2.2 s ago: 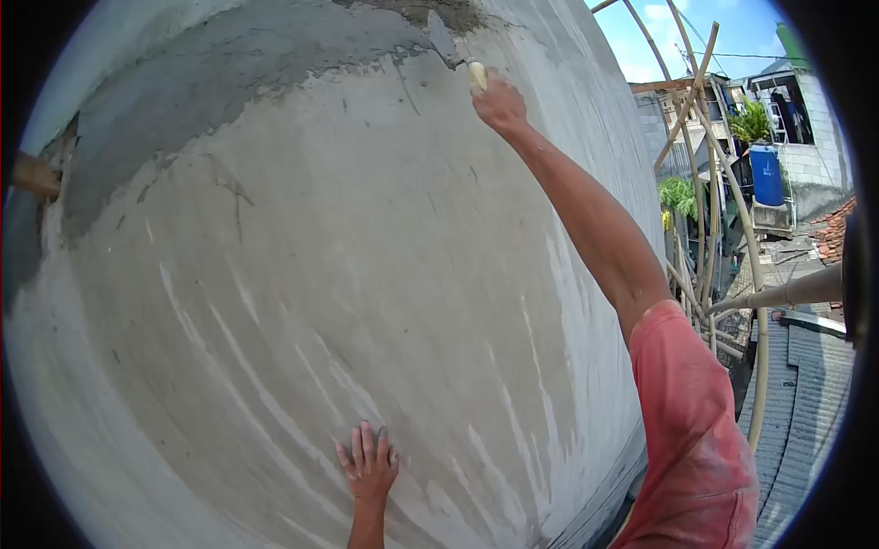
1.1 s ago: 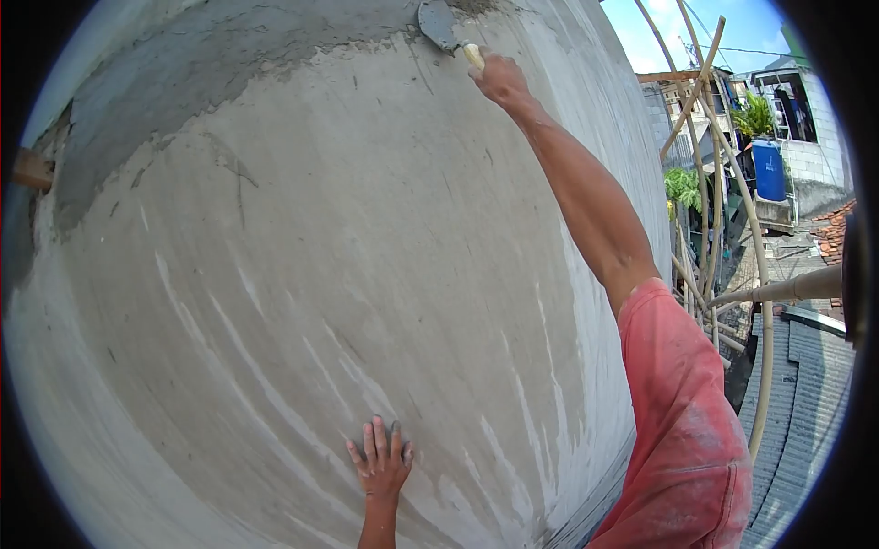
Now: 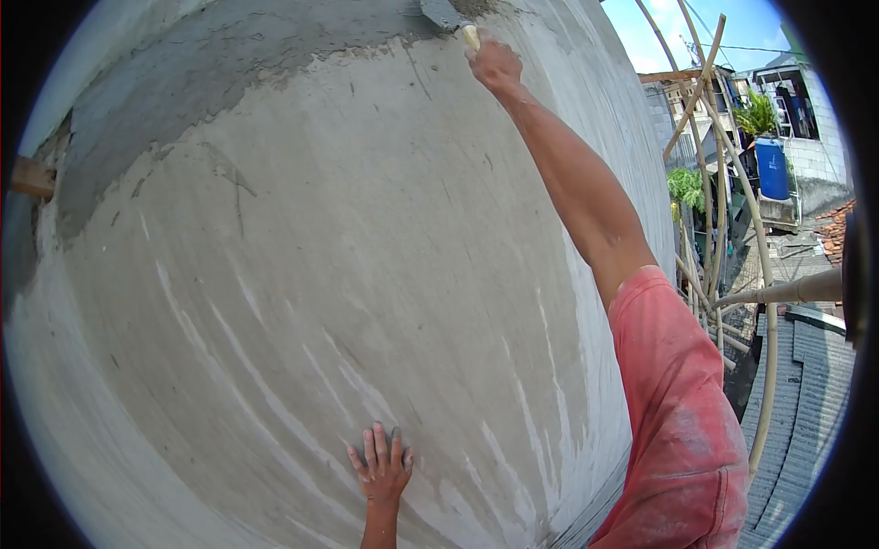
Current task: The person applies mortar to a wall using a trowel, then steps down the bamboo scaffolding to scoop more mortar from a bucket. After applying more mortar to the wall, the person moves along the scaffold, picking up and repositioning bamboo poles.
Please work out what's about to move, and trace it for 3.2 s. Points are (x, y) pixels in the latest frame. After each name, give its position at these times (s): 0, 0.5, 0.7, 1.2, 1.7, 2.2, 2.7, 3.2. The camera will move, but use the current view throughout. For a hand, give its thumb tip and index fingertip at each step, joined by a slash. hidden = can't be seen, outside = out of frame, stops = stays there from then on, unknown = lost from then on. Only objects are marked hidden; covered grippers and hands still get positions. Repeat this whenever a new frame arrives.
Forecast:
steel trowel with wooden handle: (450, 21) (492, 54) (477, 41) (453, 15) (344, 22) (477, 47) (376, 58) (295, 92)
right hand: (466, 49)/(477, 33) (508, 81)/(517, 66) (491, 66)/(502, 59) (459, 38)/(474, 32) (384, 49)/(391, 23) (491, 70)/(502, 63) (420, 93)/(428, 67) (352, 132)/(353, 95)

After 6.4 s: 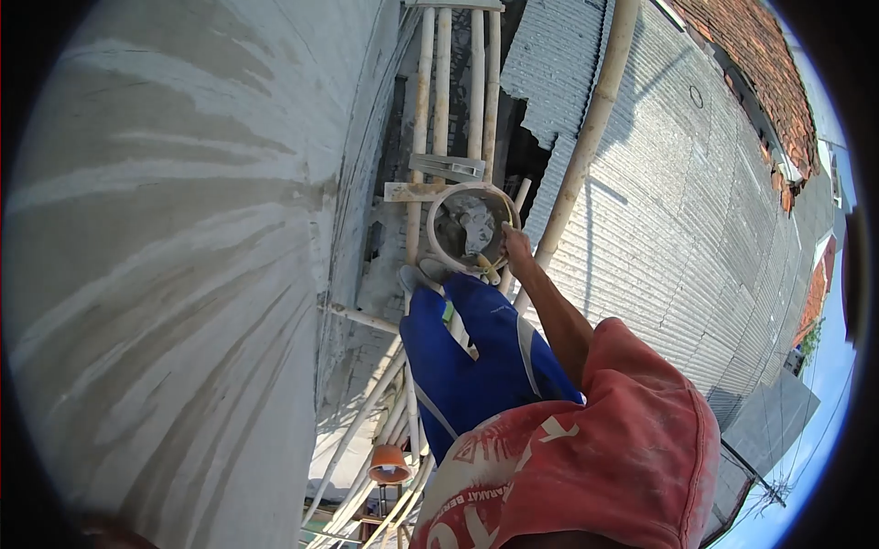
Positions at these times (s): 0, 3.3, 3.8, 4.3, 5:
pale mortar bucket with yellow handle: (472, 228) (469, 69) stops

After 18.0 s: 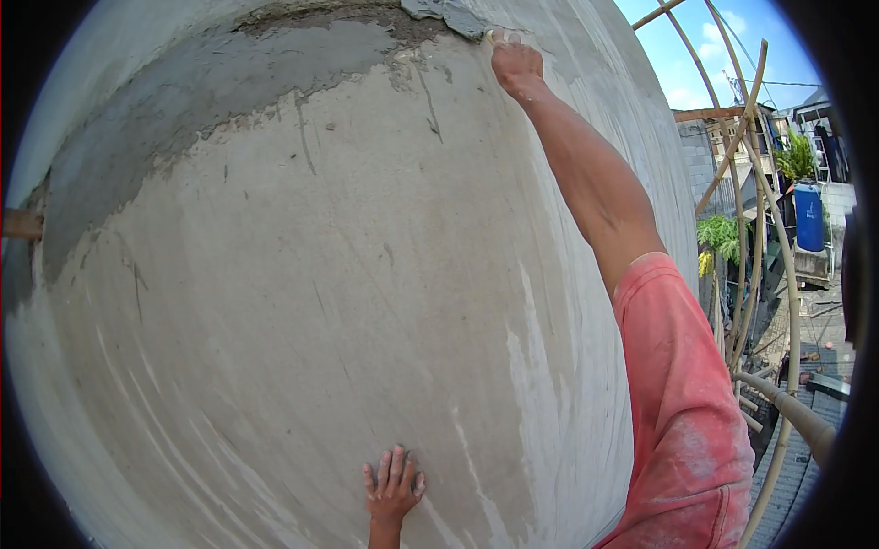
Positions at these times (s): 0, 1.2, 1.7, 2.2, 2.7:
steel trowel with wooden handle: (467, 25) (465, 28) (439, 45) (439, 48) (468, 60)
right hand: (501, 42)/(499, 36) (492, 56)/(496, 41) (473, 79)/(472, 54) (491, 88)/(476, 61) (504, 96)/(504, 73)

